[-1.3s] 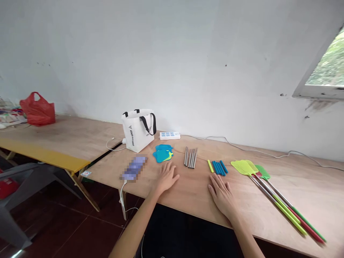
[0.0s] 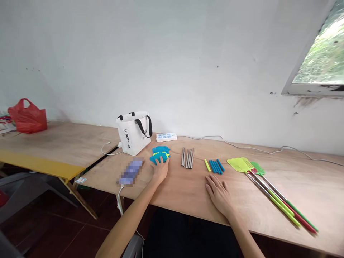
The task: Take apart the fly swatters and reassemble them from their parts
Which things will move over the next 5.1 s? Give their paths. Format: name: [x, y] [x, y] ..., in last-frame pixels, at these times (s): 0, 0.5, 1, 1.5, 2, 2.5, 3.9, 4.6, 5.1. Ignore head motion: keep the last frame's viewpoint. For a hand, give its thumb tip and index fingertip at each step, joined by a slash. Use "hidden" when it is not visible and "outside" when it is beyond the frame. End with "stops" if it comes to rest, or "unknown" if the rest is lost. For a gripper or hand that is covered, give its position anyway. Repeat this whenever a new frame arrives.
blue swatter head: [159, 158] [160, 155] [161, 155] [161, 155] [166, 164] [164, 180] [165, 184] stops
lime-green swatter head: [163, 154] [169, 156] hidden hidden hidden [168, 180] [169, 175] stops
silver telescopic rod: hidden hidden hidden hidden hidden hidden [192, 158] [198, 168] [204, 179]
silver telescopic rod: hidden hidden hidden hidden hidden hidden [191, 159] [197, 168] [202, 179]
lime-green handle grip: [207, 166] [207, 166] [207, 166] [207, 166] [207, 165] [208, 173] stops
blue handle grip: [211, 166] [211, 166] [211, 166] [211, 166] [211, 166] [213, 173] [213, 175] [212, 175] [211, 174]
left hand: [165, 168]/[168, 158] [169, 157]/[165, 153] [169, 158]/[164, 151] [171, 156]/[165, 153] [177, 164]/[173, 161] [181, 175]/[176, 172] [197, 174]/[195, 165] [206, 190]/[201, 178] [209, 198]/[211, 197]
right hand: [208, 186]/[206, 178] [208, 186]/[205, 178] [208, 186]/[206, 178] [208, 186]/[206, 178] [205, 178]/[207, 170] [208, 188]/[204, 180] [208, 187]/[207, 177] [208, 188]/[207, 177] [210, 191]/[204, 180]

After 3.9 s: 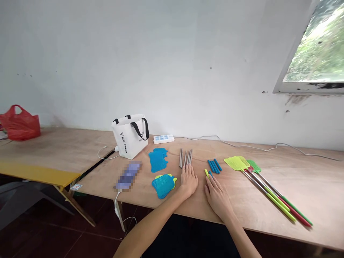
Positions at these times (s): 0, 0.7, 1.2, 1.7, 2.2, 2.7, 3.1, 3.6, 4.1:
blue swatter head: [163, 186] [163, 186] [163, 186] [163, 186] [163, 186] [161, 182] [154, 180] [150, 183] [150, 183]
lime-green swatter head: [168, 178] [168, 178] [168, 178] [168, 178] [168, 178] [160, 177] [155, 175] stops
silver telescopic rod: [190, 158] [196, 168] [202, 179] [201, 188] [196, 185] [190, 183] [191, 182] [194, 184] [197, 186]
silver telescopic rod: [189, 159] [195, 168] [200, 179] [200, 190] [195, 187] [190, 184] [190, 184] [196, 189] [197, 189]
blue handle grip: [211, 175] [210, 174] [208, 173] [207, 175] [207, 175] [207, 175] [207, 175] [207, 175] [213, 183]
left hand: [196, 174]/[193, 165] [204, 190]/[199, 178] [207, 197]/[209, 196] [191, 187]/[198, 183] [192, 185]/[195, 183] [176, 186]/[179, 177] [166, 183]/[170, 176] [193, 190]/[201, 185] [194, 188]/[194, 187]
right hand: [206, 187]/[205, 177] [207, 188]/[205, 177] [208, 190]/[202, 179] [201, 191]/[196, 184] [201, 189]/[198, 182] [201, 189]/[199, 182] [201, 191]/[198, 182] [202, 191]/[199, 182] [211, 181]/[207, 178]

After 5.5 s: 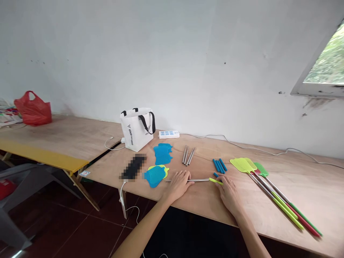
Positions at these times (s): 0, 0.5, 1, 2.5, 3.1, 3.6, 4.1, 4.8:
silver telescopic rod: [197, 180] [196, 179] [198, 181] [192, 179] [190, 178] [190, 178] [191, 180] [191, 181]
lime-green handle grip: [216, 181] [214, 180] [215, 182] [203, 179] stops
blue handle grip: [216, 176] [216, 176] [219, 186] [217, 184] [210, 183] [216, 182] [215, 185] [216, 186]
right hand: [217, 183]/[216, 182] [217, 182]/[210, 178] [213, 183]/[209, 179] [217, 184]/[213, 179] [215, 187]/[207, 181] [213, 182]/[212, 181] [212, 184]/[209, 181] [210, 184]/[207, 183]

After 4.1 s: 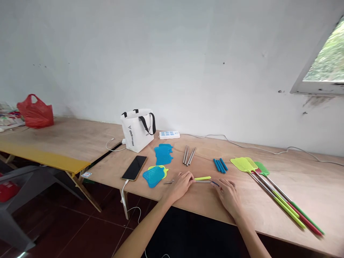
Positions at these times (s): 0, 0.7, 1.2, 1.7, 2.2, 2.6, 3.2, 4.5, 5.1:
silver telescopic rod: [191, 180] [192, 180] [192, 183] [193, 182] [191, 178] [196, 177] [197, 177] stops
lime-green handle grip: [203, 178] [203, 179] [204, 181] [199, 182] [200, 179] [207, 180] [207, 179] [210, 180] [210, 178]
blue handle grip: [216, 184] [216, 186] [208, 189] [206, 188] [207, 185] [217, 185] [214, 186] stops
left hand: [194, 179]/[193, 182] [195, 181]/[193, 183] [199, 185]/[195, 186] [199, 185]/[196, 185] [194, 183]/[195, 183] [193, 182]/[195, 182] [193, 182]/[198, 181] [189, 177]/[190, 176] [190, 178]/[189, 177]
right hand: [213, 183]/[209, 181] [210, 184]/[208, 183] [204, 187]/[200, 185] [204, 187]/[198, 183] [206, 185]/[203, 185] [214, 184]/[211, 185] [211, 185]/[206, 182] [213, 183]/[213, 184] [212, 184]/[210, 182]

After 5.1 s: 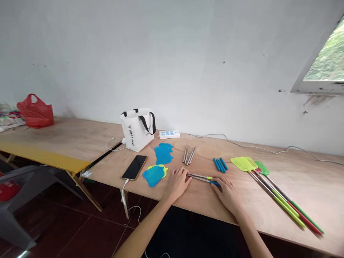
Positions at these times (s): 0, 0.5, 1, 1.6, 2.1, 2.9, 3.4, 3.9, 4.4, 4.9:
blue swatter head: [154, 176] [154, 176] [154, 176] [154, 176] [154, 176] [155, 174] [164, 173] [184, 170] stops
silver telescopic rod: [198, 176] [198, 175] [200, 176] [200, 178] [196, 180] [197, 179] [196, 182] [200, 196] stops
silver telescopic rod: [199, 179] [199, 181] [199, 181] [200, 182] [198, 185] [198, 184] [200, 187] [207, 181] stops
lime-green handle grip: [210, 178] [213, 179] [210, 178] [210, 179] [220, 183] [221, 182] [220, 182] [231, 194] stops
blue handle grip: [215, 183] [211, 182] [214, 183] [214, 185] [222, 185] [223, 185] [226, 192] [233, 198] [237, 199] [237, 199]
left hand: [190, 177]/[189, 177] [193, 179]/[189, 178] [192, 178]/[190, 179] [194, 181]/[193, 181] [198, 184]/[200, 184] [159, 177]/[155, 163] [163, 171]/[165, 162] [185, 162]/[181, 168] stops
right hand: [212, 183]/[210, 181] [213, 184]/[207, 179] [213, 183]/[209, 179] [209, 185]/[210, 183] [200, 188]/[196, 183] [201, 187]/[197, 183] [202, 187]/[200, 190] [209, 184]/[201, 177] [210, 182]/[205, 181] [207, 183]/[202, 180]

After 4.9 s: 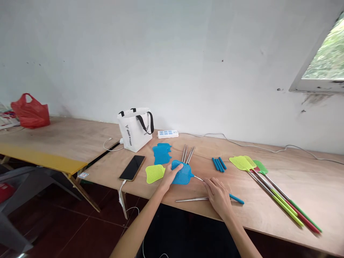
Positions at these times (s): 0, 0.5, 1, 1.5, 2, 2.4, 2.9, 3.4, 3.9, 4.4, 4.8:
blue swatter head: [182, 173] [182, 174] [184, 175] [184, 177] [184, 175] [186, 175] [186, 176] [188, 178] [189, 172] [196, 168] [195, 168]
silver telescopic rod: [198, 199] [198, 199] [198, 199] [198, 199] [198, 199] [198, 199] [198, 199] [198, 199] [198, 199] [198, 199] [197, 192]
silver telescopic rod: [207, 183] [208, 185] [208, 185] [207, 187] [211, 186] [214, 187] [214, 188] [215, 189] [216, 189] [222, 186] [221, 186]
lime-green handle grip: [230, 195] [230, 195] [230, 195] [230, 195] [230, 195] [230, 195] [230, 195] [230, 195] [230, 195] [230, 195] [214, 192]
blue handle grip: [236, 199] [237, 196] [237, 195] [233, 194] [240, 200] [244, 205] [244, 206] [240, 202] [241, 205] [245, 203] [244, 202]
left hand: [183, 164]/[180, 169] [184, 167]/[181, 171] [186, 167]/[182, 171] [187, 168]/[183, 172] [186, 167]/[181, 172] [187, 166]/[183, 172] [187, 166]/[184, 173] [192, 170]/[185, 177] [191, 172]/[187, 171] [194, 206]/[188, 193] [196, 191]/[193, 191]
right hand: [205, 184]/[201, 181] [206, 185]/[199, 181] [208, 186]/[200, 181] [206, 187]/[198, 184] [209, 186]/[200, 181] [210, 185]/[202, 180] [209, 186]/[202, 182] [207, 188]/[200, 184] [206, 184]/[202, 182] [212, 181]/[209, 178] [211, 182]/[208, 180]

